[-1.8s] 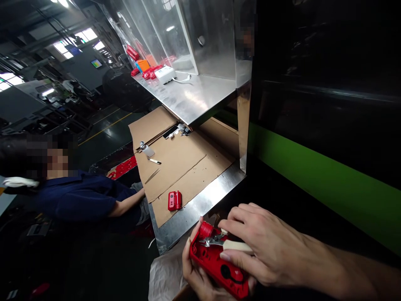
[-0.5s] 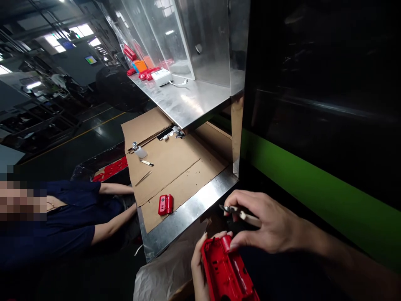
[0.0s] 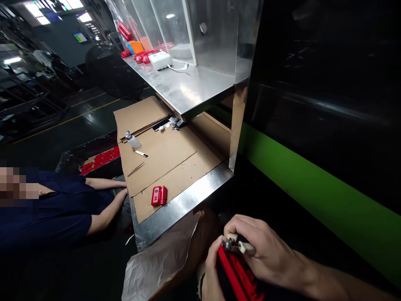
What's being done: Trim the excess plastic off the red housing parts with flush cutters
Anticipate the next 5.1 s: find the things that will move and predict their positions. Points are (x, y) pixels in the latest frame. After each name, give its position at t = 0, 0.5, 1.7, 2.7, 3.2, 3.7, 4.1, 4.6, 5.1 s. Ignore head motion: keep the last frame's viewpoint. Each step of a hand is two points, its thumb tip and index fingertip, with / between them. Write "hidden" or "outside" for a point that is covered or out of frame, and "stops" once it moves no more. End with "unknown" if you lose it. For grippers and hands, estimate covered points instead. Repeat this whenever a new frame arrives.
red plastic housing: (218, 264) (217, 270) (203, 291) (206, 275) (212, 238) (206, 273) (194, 259) (189, 265) (184, 270)
white-handled flush cutters: (238, 247) (260, 211) (203, 272) (214, 264) (218, 272) (248, 249) (265, 205) (235, 259) (231, 270)
right hand: (234, 244)/(234, 248) (275, 214)/(261, 216) (206, 277)/(207, 256) (212, 280)/(209, 242) (221, 277)/(218, 276) (252, 242)/(247, 256) (263, 211)/(269, 210) (237, 267)/(226, 240) (232, 282)/(220, 247)

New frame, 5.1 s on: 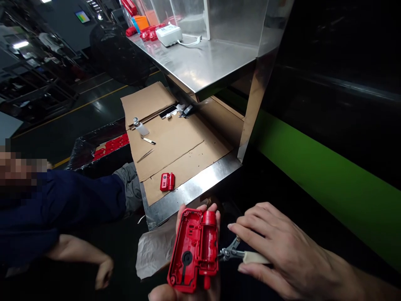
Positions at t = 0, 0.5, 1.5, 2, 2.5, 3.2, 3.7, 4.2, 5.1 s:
red plastic housing: (194, 249) (207, 249) (199, 254) (188, 214) (157, 195) (165, 143) (162, 149) stops
red plastic housing: (167, 181) (167, 181) (167, 181) (167, 181) (167, 181) (167, 181) (171, 187) (189, 230) (199, 262)
white-handled flush cutters: (241, 253) (242, 250) (251, 261) (240, 219) (228, 185) (218, 176) (232, 175) (195, 215) (202, 255)
left hand: outside/(183, 210) (159, 252)/(198, 211) (152, 297)/(190, 214) (199, 217)/(188, 204) (159, 227)/(184, 193) (188, 156)/(180, 145) (170, 199)/(175, 179) (175, 232)/(176, 211) (202, 274)/(183, 238)
right hand: (242, 264)/(230, 232) (242, 263)/(233, 231) (255, 284)/(241, 248) (239, 232)/(225, 207) (230, 191)/(224, 183) (218, 178)/(218, 172) (231, 177)/(230, 176) (198, 226)/(191, 206) (209, 268)/(197, 245)

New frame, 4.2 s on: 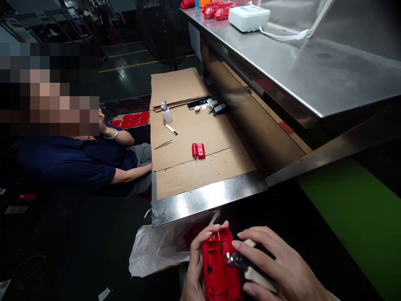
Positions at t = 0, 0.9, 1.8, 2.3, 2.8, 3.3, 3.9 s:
red plastic housing: (221, 268) outside outside outside outside outside outside
white-handled flush cutters: (246, 266) outside outside outside (294, 268) (274, 280) (262, 279)
left hand: (208, 270)/(208, 238) outside/(220, 286) outside/(227, 275) outside/(229, 279) outside/(225, 268) outside/(218, 268) outside/(231, 288)
right hand: (252, 287)/(238, 247) outside outside outside (300, 285)/(278, 256) (276, 290)/(259, 266) (264, 291)/(251, 272)

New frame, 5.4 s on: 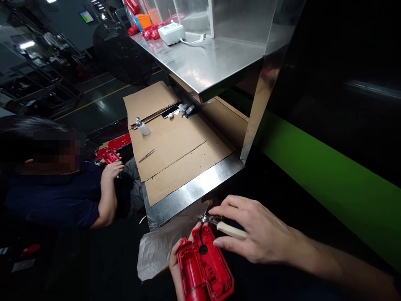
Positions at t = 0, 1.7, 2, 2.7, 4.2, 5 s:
red plastic housing: (206, 268) hidden hidden hidden (196, 268) (192, 255)
white-handled flush cutters: (219, 223) (242, 248) (254, 245) (254, 202) (200, 283) (218, 282)
right hand: (216, 243)/(209, 215) (233, 258)/(230, 259) (243, 255)/(239, 247) (251, 204)/(249, 201) (204, 290)/(211, 285) (217, 293)/(219, 282)

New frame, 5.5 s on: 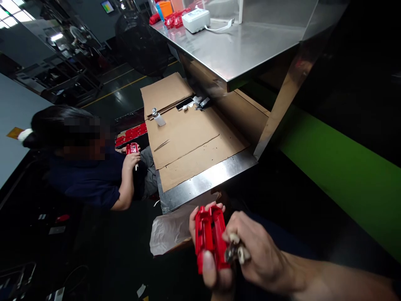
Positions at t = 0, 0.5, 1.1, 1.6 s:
red plastic housing: (211, 238) (187, 241) (174, 227) (169, 210)
white-handled flush cutters: (236, 250) (277, 205) (255, 181) (225, 167)
left hand: (209, 259)/(193, 218) (140, 267)/(173, 210) (128, 256)/(161, 198) (130, 254)/(157, 185)
right hand: (237, 238)/(236, 241) (300, 211)/(279, 204) (250, 185)/(256, 187) (224, 170)/(223, 163)

